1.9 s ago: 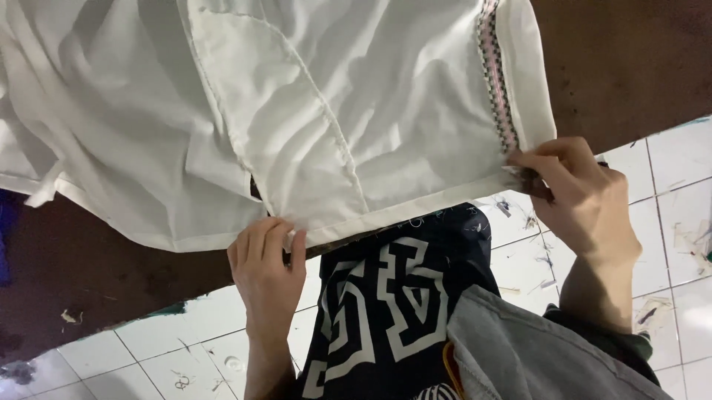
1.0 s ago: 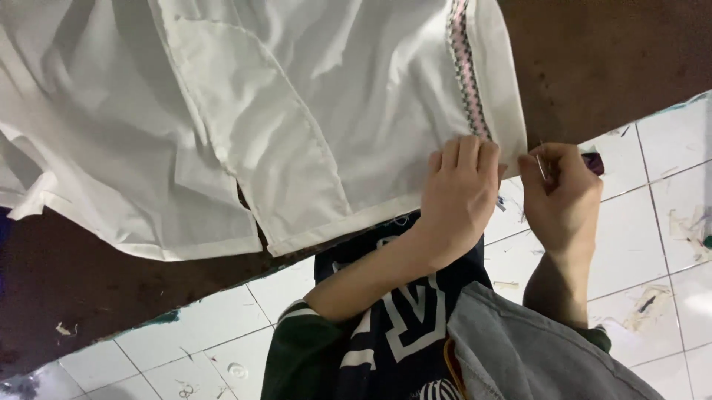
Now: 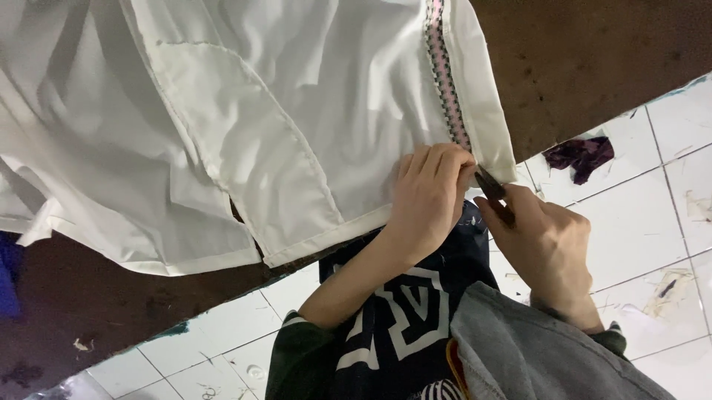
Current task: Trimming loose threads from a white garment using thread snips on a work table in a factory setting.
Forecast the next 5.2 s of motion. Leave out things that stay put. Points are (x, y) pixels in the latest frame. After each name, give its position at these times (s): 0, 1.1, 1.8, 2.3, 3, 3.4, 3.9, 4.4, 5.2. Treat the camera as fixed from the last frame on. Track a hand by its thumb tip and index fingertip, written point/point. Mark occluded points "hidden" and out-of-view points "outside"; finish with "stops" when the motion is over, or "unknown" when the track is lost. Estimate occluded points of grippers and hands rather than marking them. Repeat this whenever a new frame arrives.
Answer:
white garment with patterned trim: (247, 131) (244, 131) (244, 131) (245, 136) (239, 127) (244, 139) (244, 133) (246, 138) (238, 143)
thread snips: (493, 190) (489, 191) (594, 173) (533, 189) (521, 107) (525, 108) (536, 81) (391, 153) (379, 166)
left hand: (471, 163)/(467, 166) (463, 166)/(459, 167) (548, 267)/(543, 262) (302, 263)/(294, 252) (255, 209)/(246, 218) (310, 237)/(296, 227) (266, 208)/(271, 219) (311, 205)/(306, 198) (300, 206)/(297, 209)
right hand: (483, 197)/(504, 202) (487, 194)/(500, 201) (590, 169)/(597, 155) (531, 176)/(518, 154) (500, 109)/(510, 89) (506, 104)/(513, 87) (525, 83)/(534, 71) (391, 155)/(381, 134) (362, 175)/(366, 154)

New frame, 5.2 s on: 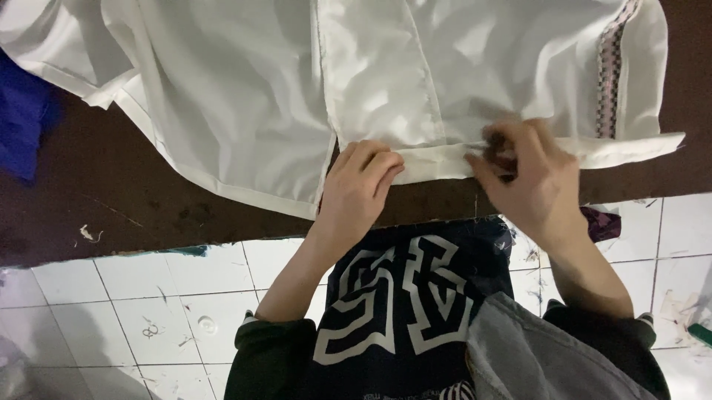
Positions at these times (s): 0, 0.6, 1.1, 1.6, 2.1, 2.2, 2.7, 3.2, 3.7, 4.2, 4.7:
thread snips: (495, 152) (428, 180) (412, 177) (462, 154) (463, 155) (464, 157) (454, 170) (471, 147) (493, 142) (500, 134) (504, 133)
left hand: (400, 164)/(398, 165) (393, 162)/(393, 160) (389, 159)/(389, 170) (416, 173)/(417, 177) (420, 162)/(418, 169) (413, 160)/(414, 168) (408, 156)/(409, 163) (523, 302)/(488, 283) (453, 223)/(439, 166) (359, 170)/(362, 172) (373, 184)/(375, 184)
right hand: (469, 156)/(489, 136) (437, 196)/(447, 180) (419, 190)/(432, 181) (453, 174)/(468, 148) (454, 175)/(467, 143) (456, 177)/(466, 145) (452, 183)/(459, 167) (468, 165)/(475, 138) (492, 166)/(495, 126) (493, 159)/(505, 121) (495, 153)/(511, 113)

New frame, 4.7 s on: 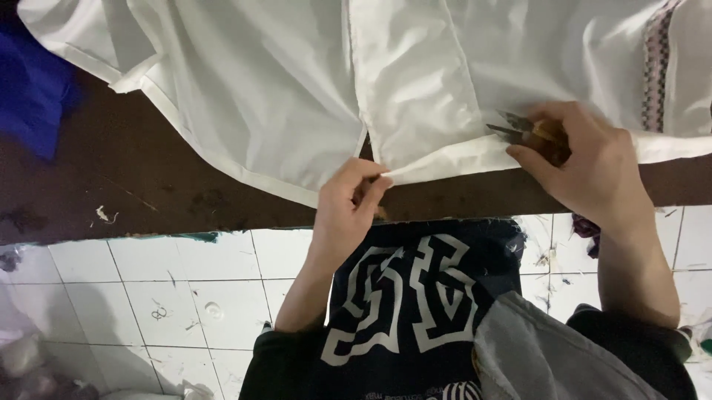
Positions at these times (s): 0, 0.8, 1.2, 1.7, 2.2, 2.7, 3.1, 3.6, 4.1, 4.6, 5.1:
white garment with patterned trim: (389, 80) (388, 86) (386, 89) (385, 89) (391, 90) (393, 94) (390, 96) (387, 95) (394, 95) (392, 95) (386, 94)
thread snips: (525, 133) (436, 184) (428, 199) (453, 197) (447, 242) (487, 199) (431, 169) (411, 168) (435, 156) (421, 162) (393, 156)
left hand: (388, 179)/(390, 180) (390, 179)/(404, 187) (388, 178)/(400, 188) (394, 180)/(405, 187) (350, 191)/(334, 171) (389, 162)/(385, 140) (375, 152)/(374, 151) (374, 153)/(374, 157) (385, 138)/(373, 132) (362, 140)/(364, 141) (361, 140)/(360, 142)
right hand: (514, 153)/(534, 113) (439, 191)/(444, 166) (434, 199)/(431, 179) (439, 206)/(455, 176) (456, 235)/(439, 228) (481, 202)/(486, 189) (427, 188)/(426, 148) (409, 180)/(417, 166) (425, 175)/(440, 151) (405, 181)/(423, 156) (388, 171)/(404, 157)

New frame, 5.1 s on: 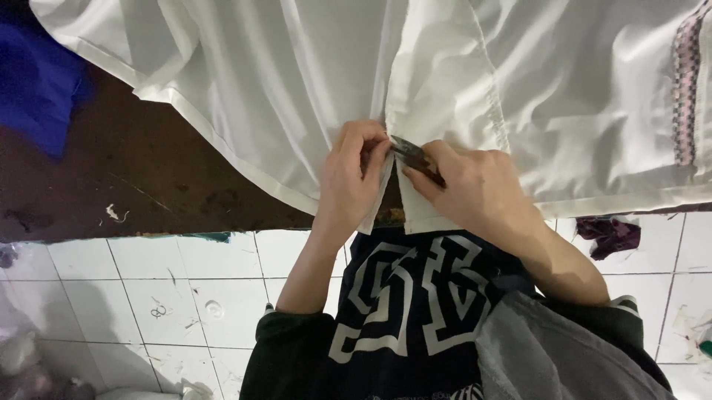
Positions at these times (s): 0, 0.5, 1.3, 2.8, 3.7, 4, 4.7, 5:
white garment with patterned trim: (412, 94) (413, 90) (437, 85) (431, 95) stops
thread snips: (415, 157) (423, 158) (634, 111) (426, 209) (419, 209) (412, 205) (425, 207) (559, 161)
left hand: (385, 140)/(384, 142) (371, 152)/(373, 152) (386, 183)/(394, 180) (391, 193)/(389, 196) (385, 193)/(387, 194) (385, 193)/(386, 197) (372, 207)/(378, 210) (230, 246)/(225, 255)
right hand: (410, 172)/(426, 158) (418, 174)/(432, 165) (610, 109)/(644, 98) (431, 220)/(443, 210) (426, 223)/(437, 208) (417, 219)/(429, 205) (423, 217)/(435, 205) (541, 174)/(562, 141)

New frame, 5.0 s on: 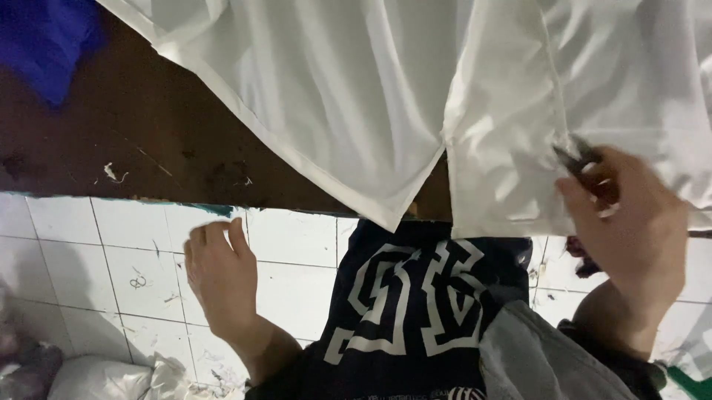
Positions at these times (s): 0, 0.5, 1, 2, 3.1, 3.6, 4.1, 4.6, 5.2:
white garment with patterned trim: (462, 94) (472, 91) (473, 92) (485, 65) (495, 50) (497, 45) (501, 48) stops
thread snips: (587, 172) (619, 140) (524, 249) (634, 77) (641, 78) (623, 111) (497, 160) (492, 153) (491, 157)
left hand: (237, 222)/(229, 230) (452, 214)/(422, 133) (378, 223)/(373, 192) (488, 129)/(484, 102) (495, 117)/(487, 114) (485, 102)/(478, 109) (490, 111)/(486, 118) (484, 111)/(480, 120) (487, 113)/(479, 121)
right hand: (566, 183)/(594, 152) (595, 134)/(630, 114) (521, 228)/(513, 222) (616, 67)/(618, 66) (642, 57)/(635, 66) (601, 92)/(653, 72) (488, 175)/(511, 167) (488, 161)/(504, 161) (486, 164)/(500, 167)

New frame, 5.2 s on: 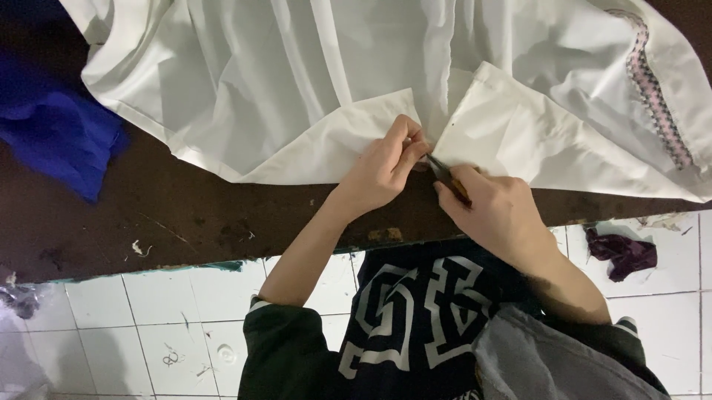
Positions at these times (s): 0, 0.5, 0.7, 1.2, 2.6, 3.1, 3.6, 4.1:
thread snips: (446, 177) (486, 140) (486, 138) (489, 138) (467, 174) (463, 173) (453, 168) (458, 170)
left hand: (424, 143)/(420, 150) (421, 136)/(421, 142) (434, 140)/(438, 142) (443, 140)/(442, 145) (428, 140)/(428, 141) stops
right hand: (443, 184)/(456, 184) (469, 151)/(489, 140) (469, 151)/(489, 140) (476, 150)/(490, 141) (455, 181)/(475, 177) (455, 180)/(471, 176) (448, 174)/(466, 165) (455, 176)/(465, 168)

